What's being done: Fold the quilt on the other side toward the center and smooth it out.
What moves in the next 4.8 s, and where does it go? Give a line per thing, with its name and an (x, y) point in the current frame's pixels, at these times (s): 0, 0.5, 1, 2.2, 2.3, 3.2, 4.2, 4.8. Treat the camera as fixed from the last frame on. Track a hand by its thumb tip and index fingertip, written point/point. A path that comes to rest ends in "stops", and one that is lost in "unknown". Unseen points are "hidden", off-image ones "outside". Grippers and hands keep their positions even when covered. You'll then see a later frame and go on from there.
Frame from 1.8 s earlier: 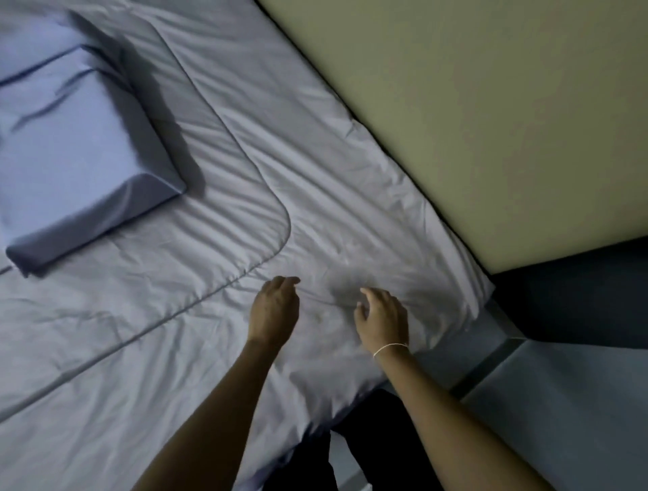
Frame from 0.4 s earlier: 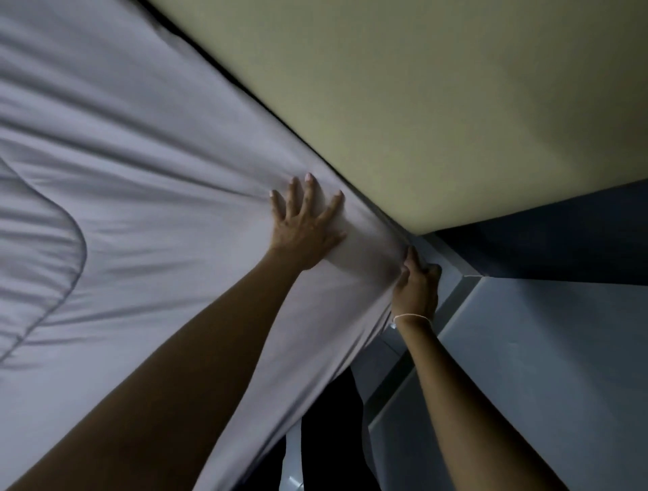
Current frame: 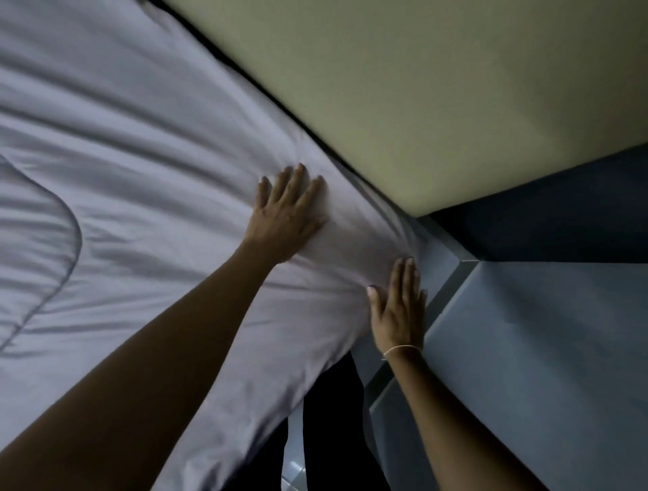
gray quilt: (142, 223) (131, 206) (71, 245) (134, 290) (123, 297) outside stops
left hand: (325, 217)/(317, 174) (137, 257)/(103, 230) (284, 320)/(281, 277) (349, 391)/(360, 352) (334, 382)/(339, 339) outside unknown
right hand: (373, 286)/(400, 265) (252, 244)/(266, 204) (369, 251)/(384, 231) (396, 272)/(410, 246) (389, 280)/(403, 252) outside outside outside

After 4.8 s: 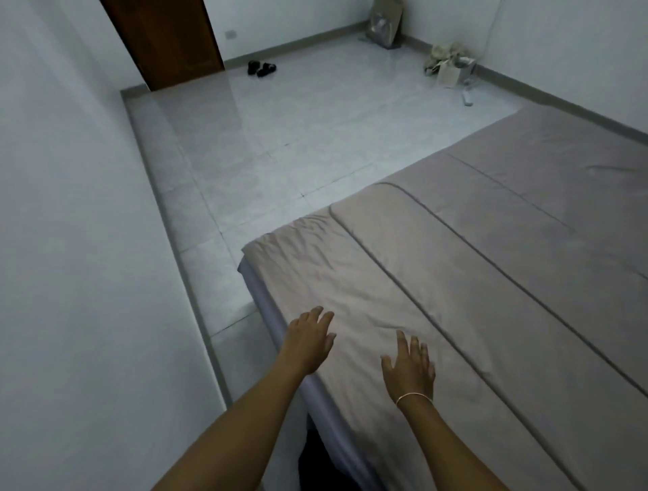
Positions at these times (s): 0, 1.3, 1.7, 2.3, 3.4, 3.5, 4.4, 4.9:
gray quilt: (496, 289) (355, 226) (333, 233) (342, 235) (339, 242) (336, 239) (574, 254) (574, 254)
left hand: (335, 331)/(330, 310) (247, 238)/(242, 243) (244, 240)/(239, 244) (269, 233)/(271, 232) (257, 232)/(255, 231) (278, 225)/(277, 220) (287, 187)/(289, 184) (256, 137)/(263, 136)
right hand: (385, 354)/(402, 332) (271, 249)/(286, 239) (269, 254)/(282, 243) (309, 248)/(323, 240) (264, 272)/(267, 263) (289, 255)/(293, 248) (301, 238)/(318, 236) (294, 169)/(310, 172)

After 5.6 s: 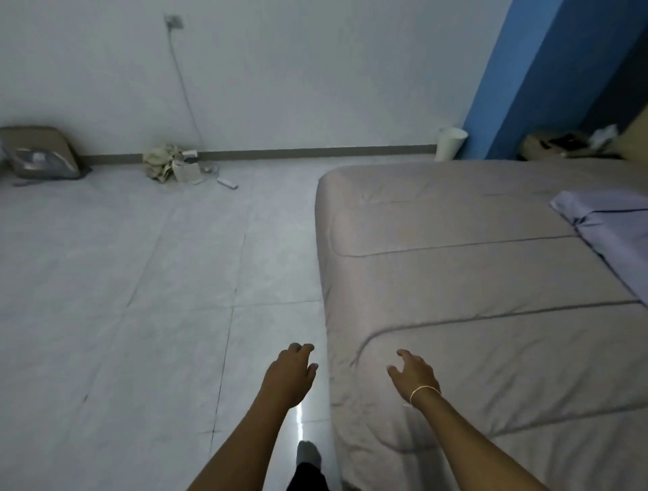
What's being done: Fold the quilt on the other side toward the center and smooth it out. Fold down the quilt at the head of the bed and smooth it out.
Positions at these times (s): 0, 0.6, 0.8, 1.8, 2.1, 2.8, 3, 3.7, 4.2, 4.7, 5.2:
gray quilt: (496, 299) (496, 299) (496, 299) (496, 299) (496, 299) (386, 180) (379, 179) (373, 186) (374, 188) (572, 419) (572, 419)
left hand: (316, 360)/(312, 342) (294, 208)/(295, 203) (291, 176)/(293, 173) (328, 136)/(330, 138) (336, 144)/(339, 147) (339, 168)/(336, 169) (338, 166)/(335, 166) (352, 167)/(356, 164) (360, 176)/(368, 174) (342, 166)/(348, 167) (367, 128)/(371, 131)
right hand: (388, 365)/(397, 353) (344, 229)/(355, 225) (340, 204)/(352, 203) (355, 162)/(370, 163) (347, 163)/(361, 167) (346, 180)/(357, 183) (339, 176)/(350, 181) (327, 180)/(338, 179) (360, 192)/(370, 196) (337, 175)/(343, 182) (365, 139)/(375, 145)

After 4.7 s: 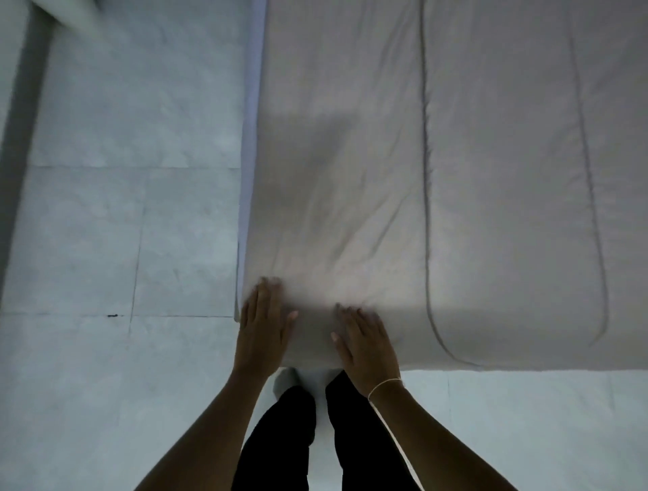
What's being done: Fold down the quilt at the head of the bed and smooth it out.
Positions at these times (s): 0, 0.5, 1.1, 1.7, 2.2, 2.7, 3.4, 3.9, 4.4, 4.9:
gray quilt: (451, 177) (451, 177) (451, 177) (451, 177) (451, 177) (451, 177) (451, 177) (451, 177) outside outside
left hand: (294, 311)/(275, 285) (226, 202)/(222, 183) outside outside outside outside outside outside outside outside
right hand: (338, 333)/(342, 310) (320, 230)/(341, 196) (148, 23)/(208, 12) outside outside outside outside outside outside outside

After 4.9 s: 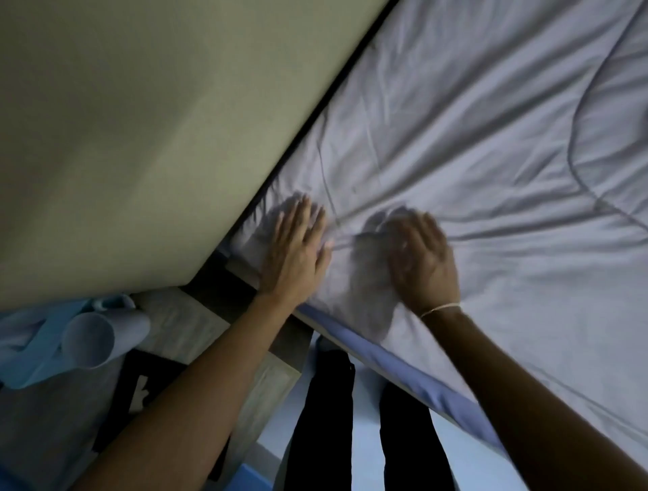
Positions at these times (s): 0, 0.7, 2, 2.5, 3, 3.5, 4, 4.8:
gray quilt: (486, 197) (550, 206) (527, 256) (534, 265) (609, 271) outside stops
left hand: (326, 240)/(319, 211) (359, 199)/(354, 164) (325, 228)/(309, 195) (380, 257)/(364, 218) (399, 280)/(390, 247) (543, 267)/(549, 241) outside outside
right hand: (397, 245)/(397, 220) (365, 338)/(358, 301) (402, 289)/(431, 254) (419, 318)/(424, 286) (464, 333)/(466, 305) outside outside outside

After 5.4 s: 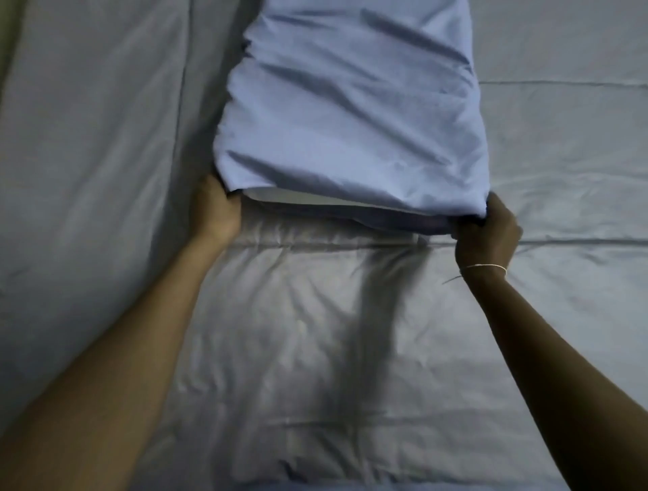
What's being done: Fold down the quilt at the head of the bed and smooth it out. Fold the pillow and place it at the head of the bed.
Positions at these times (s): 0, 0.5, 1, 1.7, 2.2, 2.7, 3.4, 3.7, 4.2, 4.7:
pillow in lavender pillowcase: (356, 101) (354, 124) (353, 128) (354, 134) (352, 158) (351, 163) (349, 200) stops
left hand: (231, 183)/(229, 174) (212, 261)/(205, 243) (206, 263)/(197, 273) (216, 304)/(210, 301) (311, 215)/(306, 175) (239, 196)/(229, 217) (305, 207)/(296, 172) (321, 166)/(317, 127) (327, 91)/(327, 65) (292, 55)/(284, 30)
right hand: (468, 225)/(471, 222) (459, 292)/(466, 246) (470, 316)/(452, 285) (467, 319)/(454, 276) (380, 234)/(388, 200) (457, 199)/(460, 215) (366, 217)/(374, 183) (387, 168)/(399, 139) (383, 94)/(383, 69) (408, 63)/(415, 43)

